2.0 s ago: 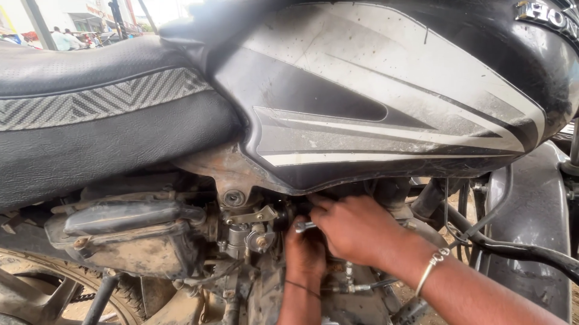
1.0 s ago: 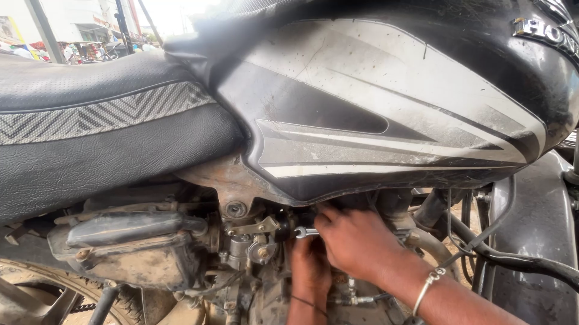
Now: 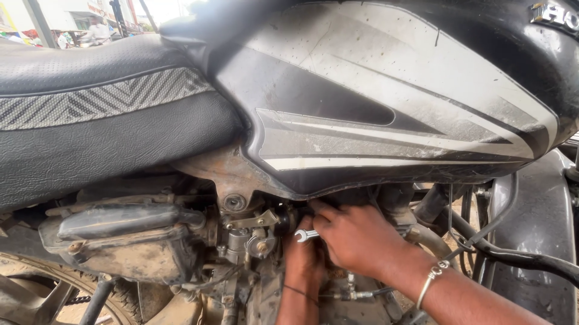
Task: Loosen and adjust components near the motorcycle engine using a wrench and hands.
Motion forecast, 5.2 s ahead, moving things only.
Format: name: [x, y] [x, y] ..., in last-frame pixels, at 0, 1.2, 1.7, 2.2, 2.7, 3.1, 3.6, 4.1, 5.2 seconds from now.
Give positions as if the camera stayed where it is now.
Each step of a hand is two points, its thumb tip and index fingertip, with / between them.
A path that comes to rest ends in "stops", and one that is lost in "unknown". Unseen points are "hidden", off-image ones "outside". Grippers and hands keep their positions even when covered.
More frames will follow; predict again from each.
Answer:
small silver open-end wrench: [310, 234] [302, 217] [305, 224] [302, 233] [301, 232] [300, 226] [298, 231] [302, 229] [300, 235]
left hand: [311, 216]/[318, 214] [316, 215]/[306, 205] [312, 221]/[309, 206] [309, 213]/[314, 205] [307, 213]/[309, 203] [311, 217]/[312, 206] [317, 227]/[312, 209] [305, 215]/[312, 208] [312, 222]/[311, 212]
right hand: [334, 235]/[318, 223] [322, 224]/[300, 198] [318, 230]/[307, 209] [317, 233]/[309, 213] [316, 232]/[308, 211] [315, 227]/[309, 209] [315, 232]/[308, 208] [314, 227]/[311, 212] [318, 234]/[311, 214]

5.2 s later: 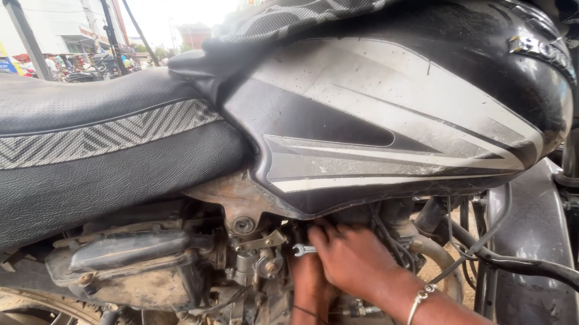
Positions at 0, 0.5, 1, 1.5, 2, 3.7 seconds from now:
left hand: [319, 235]/[317, 226] [321, 235]/[319, 224] [324, 236]/[320, 225] [322, 233]/[325, 224] [325, 231]/[326, 218] [312, 238]/[323, 234]

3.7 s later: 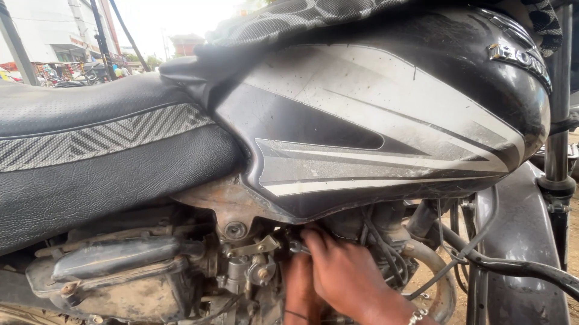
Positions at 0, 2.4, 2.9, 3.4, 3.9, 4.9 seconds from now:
small silver open-end wrench: [302, 248] [342, 280] [314, 228] [316, 231] [318, 231] [323, 232]
left hand: [306, 243]/[318, 239] [309, 221]/[306, 218] [310, 222]/[318, 222] [302, 222]/[306, 219] [307, 219]/[307, 214] [315, 233]/[321, 228]
right hand: [313, 252]/[310, 238] [349, 276]/[344, 248] [323, 243]/[319, 230] [325, 242]/[319, 226] [331, 247]/[320, 221] [333, 243]/[326, 230]

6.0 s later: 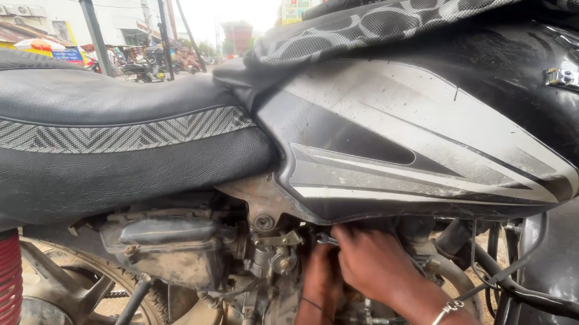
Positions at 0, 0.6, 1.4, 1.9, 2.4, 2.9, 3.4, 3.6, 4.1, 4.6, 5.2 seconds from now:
small silver open-end wrench: [330, 240] [328, 239] [315, 230] [317, 235] [315, 238] [315, 233] [313, 248] stops
left hand: [331, 241]/[343, 233] [327, 244]/[339, 238] [328, 249]/[339, 244] [327, 251]/[339, 246] [330, 253]/[340, 247] [327, 252]/[337, 251] [321, 253]/[326, 252] [321, 255]/[325, 251] [320, 254]/[328, 252] [317, 252]/[329, 247] [317, 247]/[332, 242]
right hand: [345, 251]/[339, 235] [342, 246]/[337, 232] [335, 231]/[325, 212] [338, 238]/[321, 207] [336, 238]/[328, 213] [335, 237]/[323, 212] [328, 245]/[320, 231] [328, 247]/[322, 234] stops

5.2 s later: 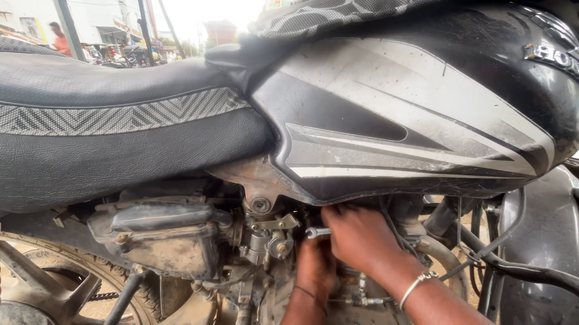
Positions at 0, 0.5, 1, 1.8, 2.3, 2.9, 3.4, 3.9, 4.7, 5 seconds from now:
small silver open-end wrench: [321, 232] [323, 234] [316, 217] [317, 215] [315, 220] [315, 216] [313, 218] [318, 223] [326, 235] [325, 242]
right hand: [339, 230]/[332, 217] [340, 232]/[333, 216] [336, 214]/[321, 191] [334, 211]/[324, 197] [334, 215]/[326, 199] [332, 213]/[326, 198] [332, 216]/[320, 197] [337, 216]/[325, 198] [343, 231]/[332, 216] [341, 236]/[331, 220]

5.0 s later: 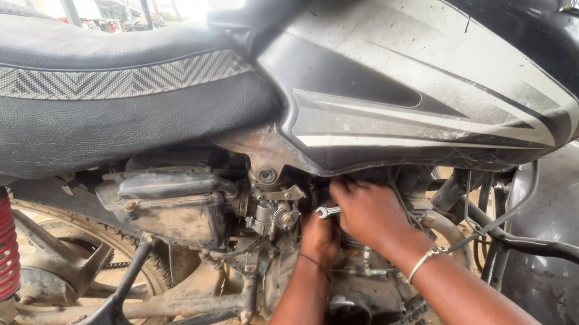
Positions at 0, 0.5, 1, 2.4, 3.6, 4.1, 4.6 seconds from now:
small silver open-end wrench: [332, 210] [455, 258] [448, 274] [396, 264] [337, 222] [334, 225] [339, 221]
left hand: [332, 202]/[337, 197] [338, 210]/[328, 196] [330, 211]/[325, 211] [334, 208]/[326, 212] [330, 213]/[332, 221] [328, 217]/[328, 231] [330, 217]/[322, 241]
right hand: [348, 205]/[338, 189] [408, 251]/[402, 244] [486, 237]/[411, 254] [391, 270]/[379, 264] [344, 256]/[337, 231] [336, 259]/[344, 236] [346, 241]/[349, 232]

